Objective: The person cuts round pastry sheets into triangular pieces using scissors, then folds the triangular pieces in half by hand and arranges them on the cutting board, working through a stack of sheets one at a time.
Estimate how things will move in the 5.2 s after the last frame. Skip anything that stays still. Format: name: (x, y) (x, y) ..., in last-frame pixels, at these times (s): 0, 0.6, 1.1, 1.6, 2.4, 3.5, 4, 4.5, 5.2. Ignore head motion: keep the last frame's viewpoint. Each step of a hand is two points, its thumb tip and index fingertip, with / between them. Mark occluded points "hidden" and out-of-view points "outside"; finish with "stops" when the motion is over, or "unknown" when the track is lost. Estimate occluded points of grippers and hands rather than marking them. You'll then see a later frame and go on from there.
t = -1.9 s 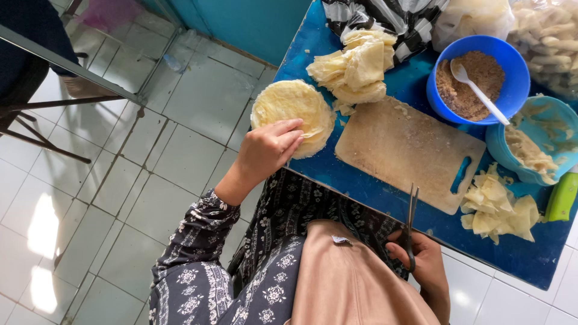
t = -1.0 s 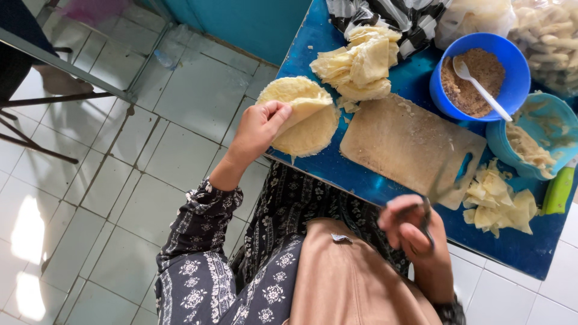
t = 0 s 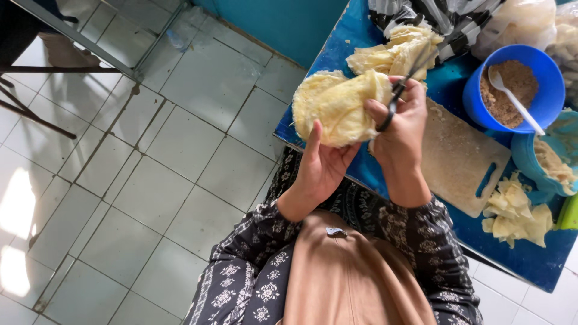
black-handled scissors: (403, 83) (480, 221) (417, 254) (408, 241) (407, 235) (406, 219) (401, 220) (404, 221) (399, 219)
yellow pastry sheets: (348, 110) (423, 167) (428, 182) (423, 187) (421, 188) (416, 191) (426, 187) (418, 193) (413, 189)
left hand: (312, 124)/(343, 114) (411, 172)/(412, 158) (418, 198)/(411, 177) (411, 203)/(404, 182) (412, 201)/(406, 178) (405, 208)/(407, 199) (415, 208)/(405, 194) (411, 177)/(401, 187) (408, 180)/(397, 168)
right hand: (367, 102)/(391, 78) (452, 218)/(471, 206) (403, 270)/(397, 255) (389, 253)/(394, 252) (386, 249)/(391, 250) (387, 234)/(388, 227) (383, 237)/(388, 235) stops

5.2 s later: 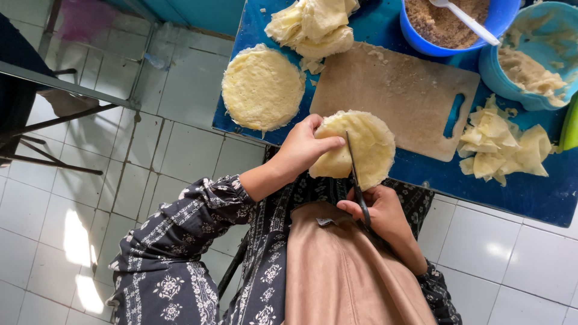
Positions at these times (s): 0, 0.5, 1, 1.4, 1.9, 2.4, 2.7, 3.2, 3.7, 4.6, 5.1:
black-handled scissors: (356, 182) (351, 173) (349, 173) (348, 168) (346, 165) (348, 183) (345, 179) (340, 170) (419, 149) (365, 136) (353, 204)
yellow pastry sheets: (355, 148) (349, 146) (345, 145) (343, 150) (340, 149) (315, 157) (315, 158) (315, 158) (325, 163) (318, 148) (321, 151)
left hand: (343, 140)/(336, 130) (341, 140)/(342, 137) (334, 127)/(337, 127) (337, 135)/(340, 137) (335, 137)/(334, 141) (325, 135)/(330, 134) (326, 136)/(328, 134) (325, 137)/(326, 135) (328, 159)/(340, 135) (315, 148)/(316, 146) (313, 150)/(312, 147)
right hand: (342, 204)/(349, 202) (335, 196)/(343, 196) (332, 194)/(340, 196) (330, 190)/(339, 190) (328, 187)/(332, 186) (334, 210)/(339, 206) (331, 203)/(339, 203) (323, 190)/(330, 191) (357, 170)/(382, 139) (345, 137)/(365, 120) (346, 233)/(353, 216)

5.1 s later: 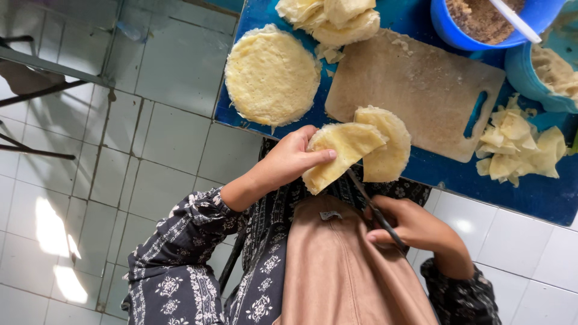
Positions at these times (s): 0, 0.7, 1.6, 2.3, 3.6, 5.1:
black-handled scissors: (372, 208) (351, 190) (340, 179) (359, 184) (471, 201) (377, 222)
yellow pastry sheets: (341, 153) (337, 153) (331, 157) (322, 154) outside hidden
half-round pastry piece: (388, 144) (388, 144) (388, 144) (388, 144) (388, 144) (353, 159)
left hand: (335, 153)/(329, 146) (330, 156)/(328, 152) (323, 152)/(325, 157) (321, 153)/(332, 136) outside (341, 157)/(327, 154)
right hand: (367, 239)/(370, 219) (340, 214)/(351, 205) (327, 205)/(339, 194) (354, 217)/(353, 203) (465, 230)/(442, 213) (377, 260)/(373, 240)

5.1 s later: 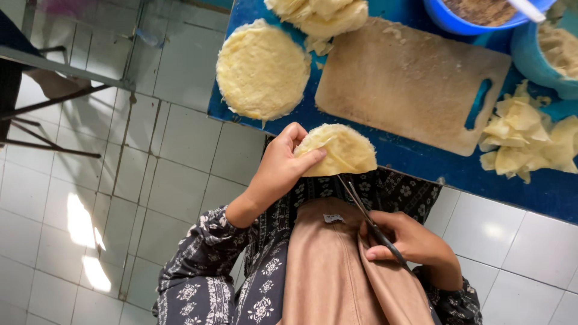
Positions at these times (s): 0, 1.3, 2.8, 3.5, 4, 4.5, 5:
black-handled scissors: (368, 218) (338, 192) (384, 177) (453, 191) (560, 275) (514, 310) (442, 197)
half-round pastry piece: (337, 152) (334, 159) (337, 146) (352, 141) outside hidden hidden
left hand: (324, 149)/(312, 147) (316, 161)/(322, 156) (326, 165)/(329, 135) (335, 152)/(349, 131) outside unknown
right hand: (365, 257)/(364, 237) (322, 216)/(334, 213) (390, 217)/(375, 205) (456, 232)/(430, 217) outside/(484, 316) (507, 310)/(460, 324) (505, 251)/(398, 227)

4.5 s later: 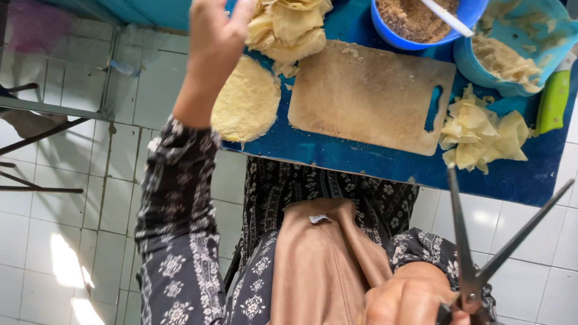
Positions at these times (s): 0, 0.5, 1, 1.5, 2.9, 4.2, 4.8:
black-handled scissors: (471, 291) (404, 198) (410, 183) (408, 181) (392, 207) (331, 201) (324, 206)
round stack of pastry sheets: (244, 99) (240, 97) (239, 97) (238, 98) (327, 107) (311, 133) (315, 130)
right hand: (467, 292)/(430, 310) (459, 240)/(370, 230) (447, 208)/(390, 197) (439, 203)/(388, 190) (393, 235)/(370, 223) (318, 224)/(323, 218) (312, 230)/(318, 225)

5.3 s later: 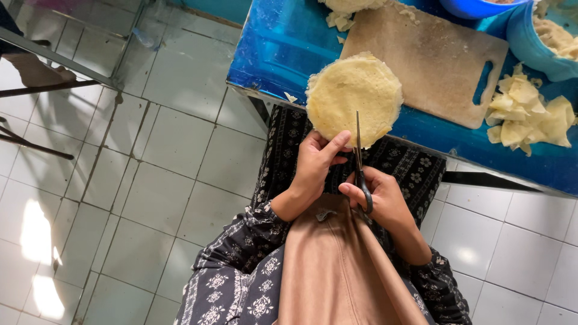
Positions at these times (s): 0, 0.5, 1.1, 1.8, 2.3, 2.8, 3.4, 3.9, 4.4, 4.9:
black-handled scissors: (359, 165) (359, 158) (359, 146) (355, 135) (354, 131) (351, 128) (345, 118) (345, 118) (352, 120) (377, 138)
round stack of pastry sheets: (354, 101) (354, 106) (349, 106) (350, 103) (349, 105) (348, 104) (345, 105) (343, 105) (321, 120) (312, 164)
left hand: (344, 135)/(343, 133) (346, 141)/(350, 143) (342, 143)/(347, 144) (345, 143)/(350, 145) (342, 145)/(347, 145) (340, 148)/(344, 146) (337, 145)/(341, 143) (335, 146)/(336, 136) (314, 145)/(317, 127) (301, 168)/(332, 157)
right hand: (342, 186)/(348, 187) (340, 179)/(345, 177) (340, 166)/(347, 164) (335, 154)/(341, 151) (338, 151)/(344, 152) (334, 148)/(343, 148) (329, 140)/(339, 142) (329, 138)/(340, 140) (337, 141)/(346, 143) (338, 171)/(346, 129)

